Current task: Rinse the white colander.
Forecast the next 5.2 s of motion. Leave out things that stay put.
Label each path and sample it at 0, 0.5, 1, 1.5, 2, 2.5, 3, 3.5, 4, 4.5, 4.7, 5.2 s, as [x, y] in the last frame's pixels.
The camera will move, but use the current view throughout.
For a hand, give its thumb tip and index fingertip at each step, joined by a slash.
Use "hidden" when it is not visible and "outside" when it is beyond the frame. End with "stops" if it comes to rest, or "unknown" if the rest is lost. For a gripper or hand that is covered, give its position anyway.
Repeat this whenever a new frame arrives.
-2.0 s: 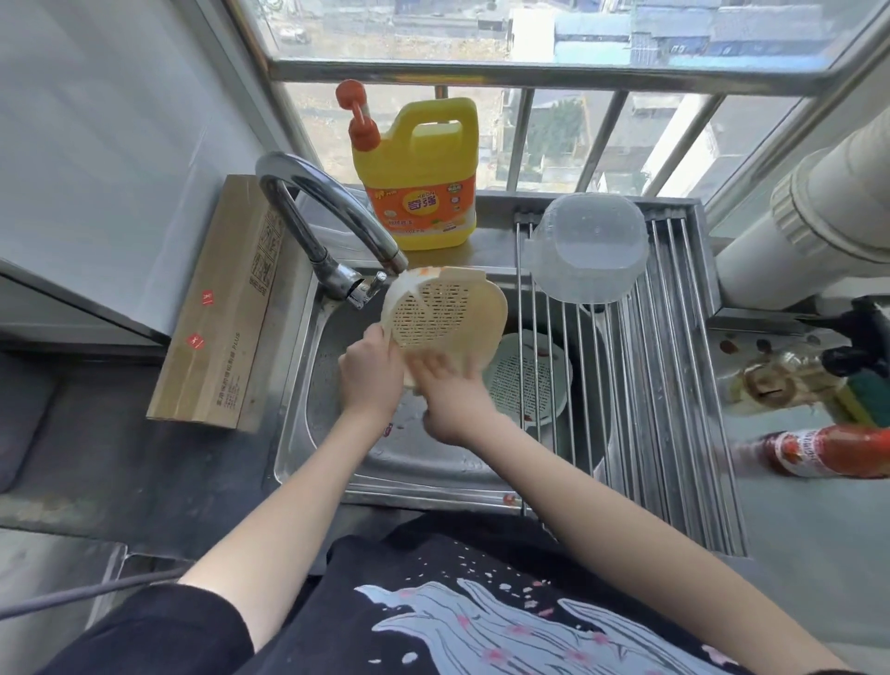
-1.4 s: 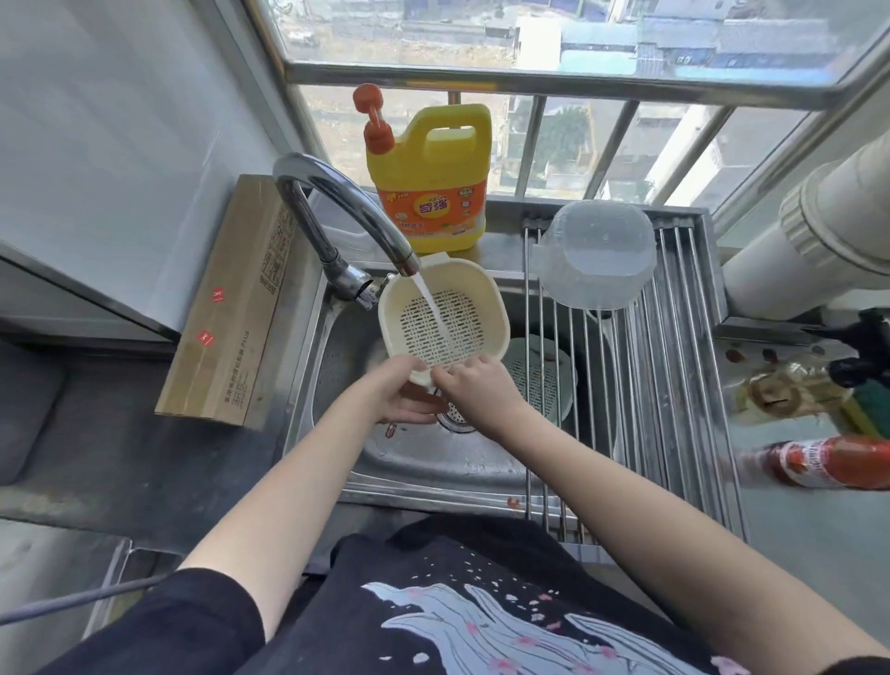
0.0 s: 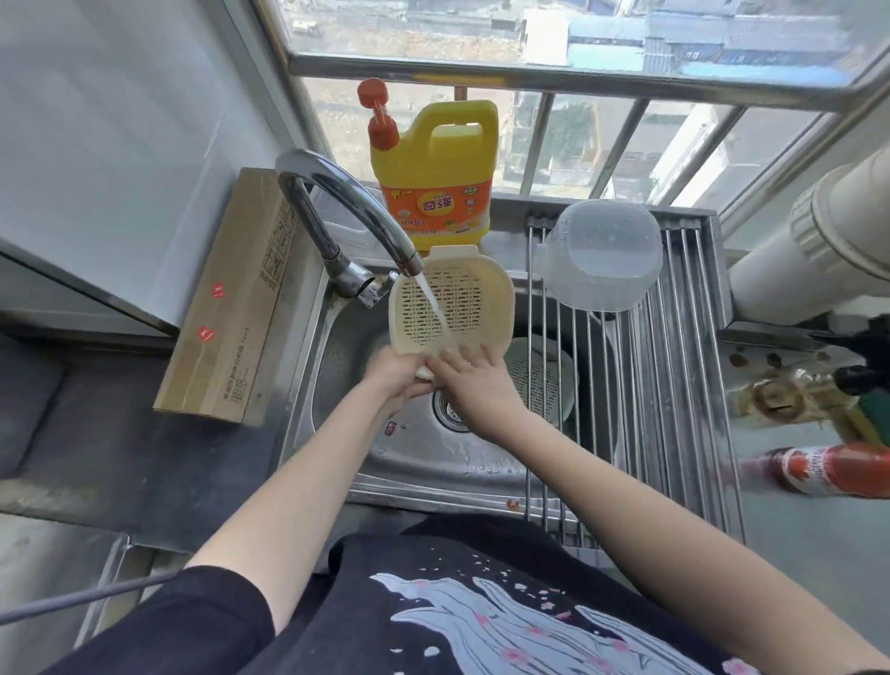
white colander: [451, 305] [452, 304] [453, 391] [452, 362] [461, 347] [463, 332] [448, 384] [453, 353] [453, 343] [461, 366] [468, 371] [442, 378]
left hand: [429, 360]/[433, 349] [443, 358]/[449, 358] [417, 346]/[393, 322] [426, 309]/[419, 284] [418, 303]/[402, 285] [413, 345]/[392, 333] [410, 391]/[399, 380] [407, 323]/[391, 291] [409, 322]/[383, 301] [423, 282]/[438, 288] [471, 287]/[472, 309] [407, 308]/[393, 328]
right hand: [445, 383]/[435, 353] [469, 400]/[454, 375] [460, 410]/[493, 430] [489, 383]/[470, 346] [461, 413]/[430, 390] [473, 397]/[443, 356] [425, 381]/[442, 394] [508, 377]/[480, 362] [420, 391]/[434, 409] [507, 345]/[486, 338] [511, 350]/[488, 343] [484, 329]/[463, 340]

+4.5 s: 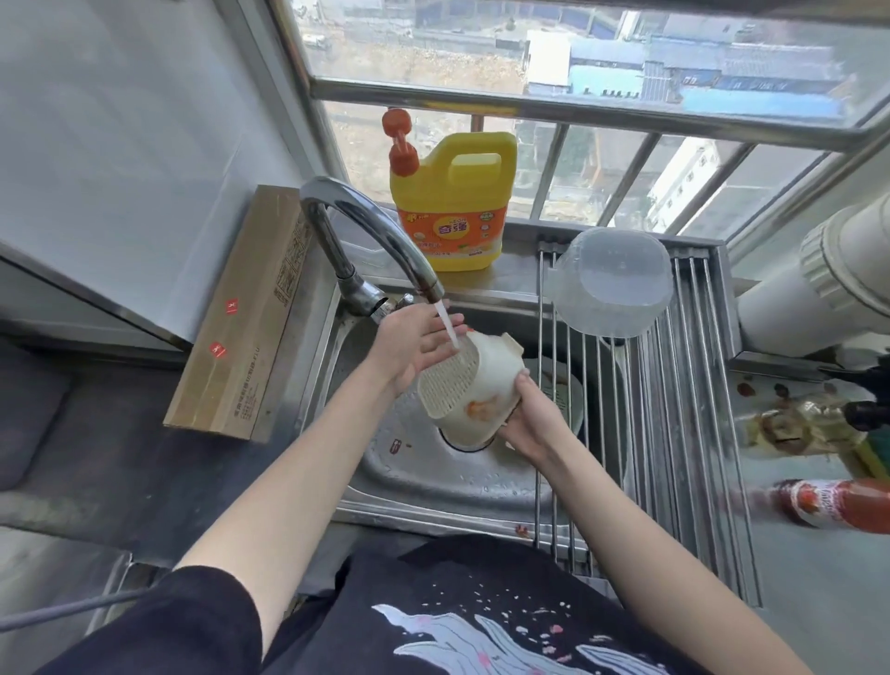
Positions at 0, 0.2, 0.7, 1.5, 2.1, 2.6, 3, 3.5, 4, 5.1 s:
white colander: [471, 388] [478, 393] [452, 400] [458, 380] [429, 395] [425, 376] [421, 370] [425, 386] [430, 370] [429, 365]
left hand: [439, 305]/[452, 312] [487, 312]/[486, 334] [420, 329]/[404, 347] [416, 305]/[442, 311] [418, 357]/[421, 377] [407, 332]/[414, 360] [412, 324]/[400, 363] [413, 325]/[404, 363] [404, 323]/[407, 362] [389, 334]/[406, 352]
right hand: [518, 369]/[497, 360] [522, 374]/[499, 365] [496, 352]/[475, 363] [426, 307]/[442, 348] [439, 374]/[434, 344] [440, 352]/[454, 321] [440, 350]/[449, 316] [453, 340]/[465, 301] [411, 398]/[402, 358] [510, 354]/[516, 369]

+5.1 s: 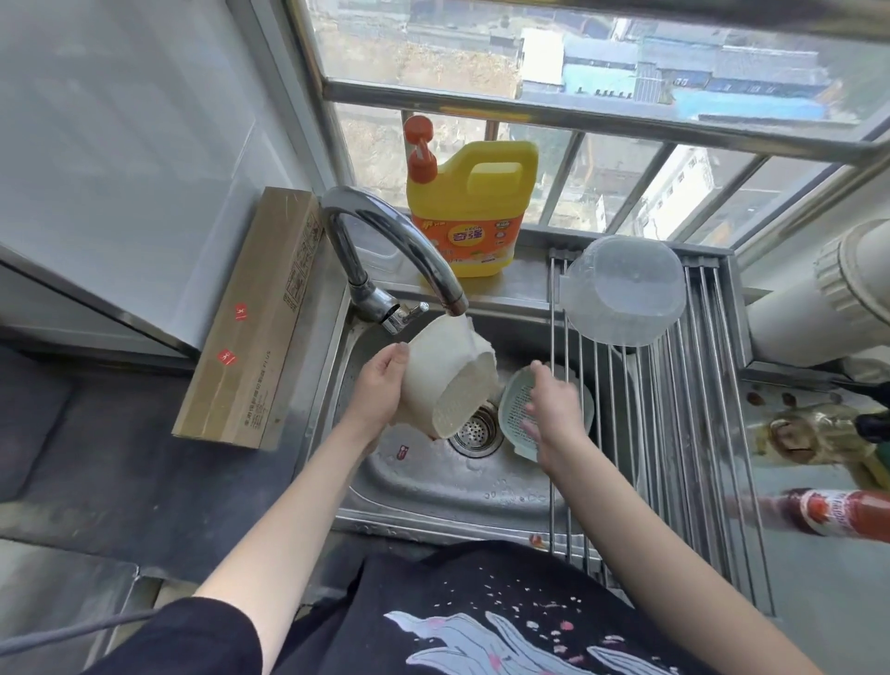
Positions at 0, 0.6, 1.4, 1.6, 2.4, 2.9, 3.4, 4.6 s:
white colander: [445, 374] [464, 377] [444, 400] [443, 401] [450, 388] stops
left hand: [405, 343]/[422, 361] [451, 338]/[485, 342] [421, 355]/[443, 364] [427, 361]/[447, 368] [428, 352]/[451, 361] [420, 355]/[439, 363] [416, 356]/[428, 378] [427, 361]/[448, 350]
right hand: [527, 364]/[530, 378] [450, 410]/[480, 362] [454, 400]/[444, 356] [443, 427]/[430, 379] [442, 408]/[434, 362] [490, 378]/[484, 340] [485, 381]/[483, 339] [485, 342]/[468, 330]

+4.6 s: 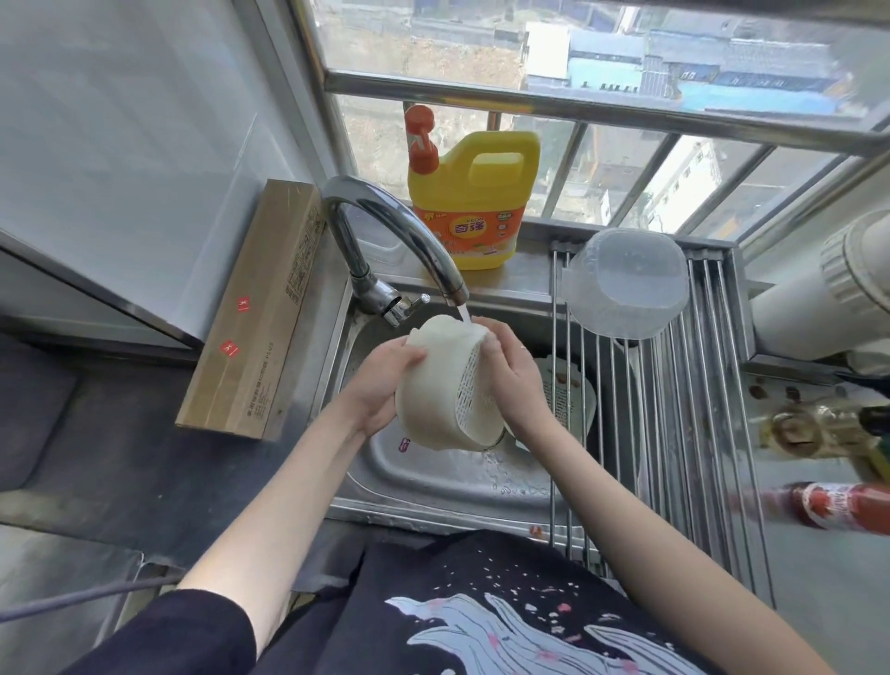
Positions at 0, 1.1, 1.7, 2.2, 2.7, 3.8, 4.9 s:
white colander: [449, 383] [444, 373] [439, 358] [422, 372] [428, 378] [446, 369] [444, 362]
left hand: [428, 353]/[449, 342] [426, 344]/[444, 350] [413, 347]/[431, 352] [413, 346]/[426, 355] [414, 350]/[429, 351] [399, 364]/[415, 363] [422, 304]/[439, 327]
right hand: [486, 334]/[470, 322] [427, 393]/[425, 344] [419, 404]/[414, 354] [468, 344]/[451, 333] [419, 421]/[426, 358] [503, 355]/[487, 361] [446, 323]/[466, 310]

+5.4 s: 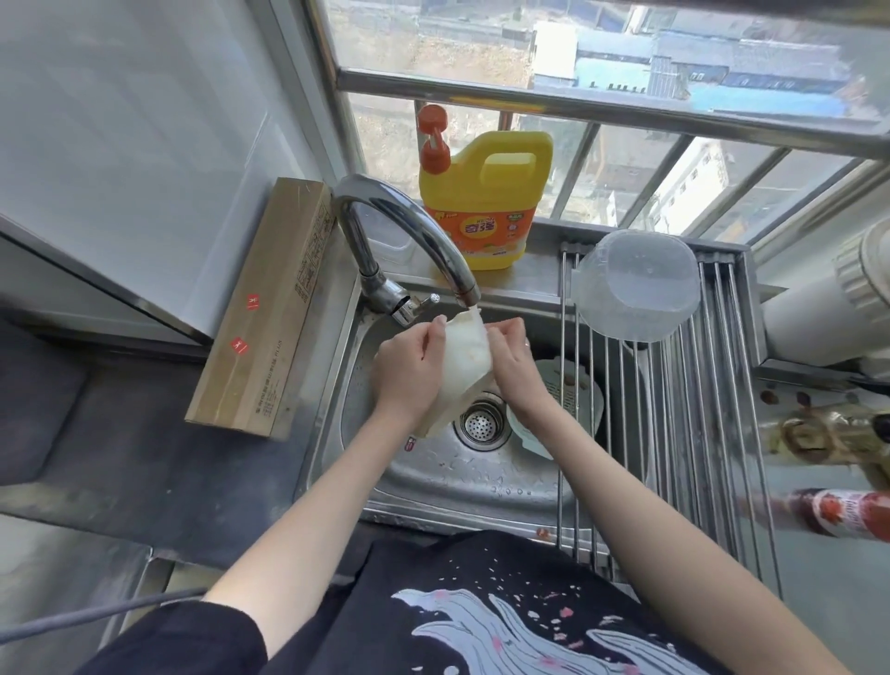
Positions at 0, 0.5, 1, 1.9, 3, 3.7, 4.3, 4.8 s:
white colander: [458, 365] [450, 358] [452, 365] [447, 362] [492, 333] [475, 357] [463, 365] [483, 386]
left hand: [434, 313]/[429, 360] [426, 310]/[420, 354] [415, 315]/[430, 327] [412, 318]/[421, 324] [450, 303]/[476, 302] [433, 369]/[447, 323] [444, 387]/[446, 365] [426, 382]/[442, 343]
right hand: [487, 324]/[485, 333] [442, 347]/[464, 328] [496, 327]/[467, 345] [492, 311]/[482, 310] [510, 377]/[508, 354] [530, 323]/[520, 314] [514, 369]/[523, 342] [557, 397]/[538, 399]

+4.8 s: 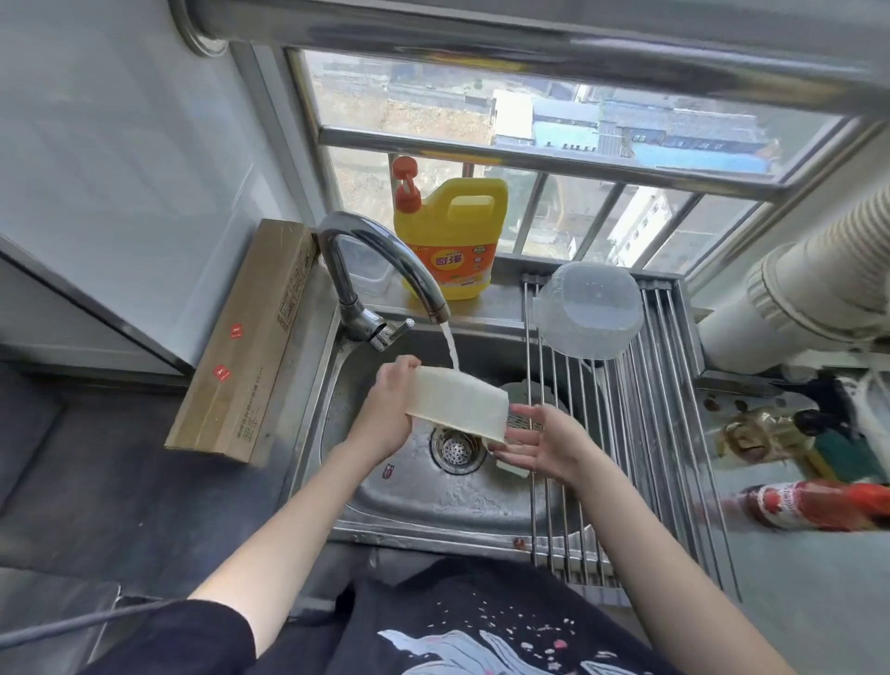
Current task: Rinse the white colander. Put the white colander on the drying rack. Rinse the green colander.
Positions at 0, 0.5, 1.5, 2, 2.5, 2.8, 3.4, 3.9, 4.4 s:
white colander: [458, 404] [502, 421] [503, 432] [598, 408] [598, 397] stops
green colander: [530, 415] [530, 415] [530, 415] [530, 415] [530, 415] [530, 415] [497, 426] [438, 439] [442, 373]
left hand: [404, 400]/[418, 363] [427, 434]/[424, 379] [463, 468]/[453, 381] [578, 415]/[551, 389] [579, 404]/[551, 376] [475, 417]/[475, 419] [395, 460]/[397, 460] [377, 455]/[380, 455] [413, 405]/[412, 421]
right hand: [525, 410]/[509, 414] [518, 433]/[557, 398] [512, 469]/[548, 386] [632, 373]/[640, 373] [630, 366]/[655, 359] [532, 401]/[536, 386] [492, 466]/[486, 463] [481, 427]/[475, 445] [442, 472]/[428, 453]

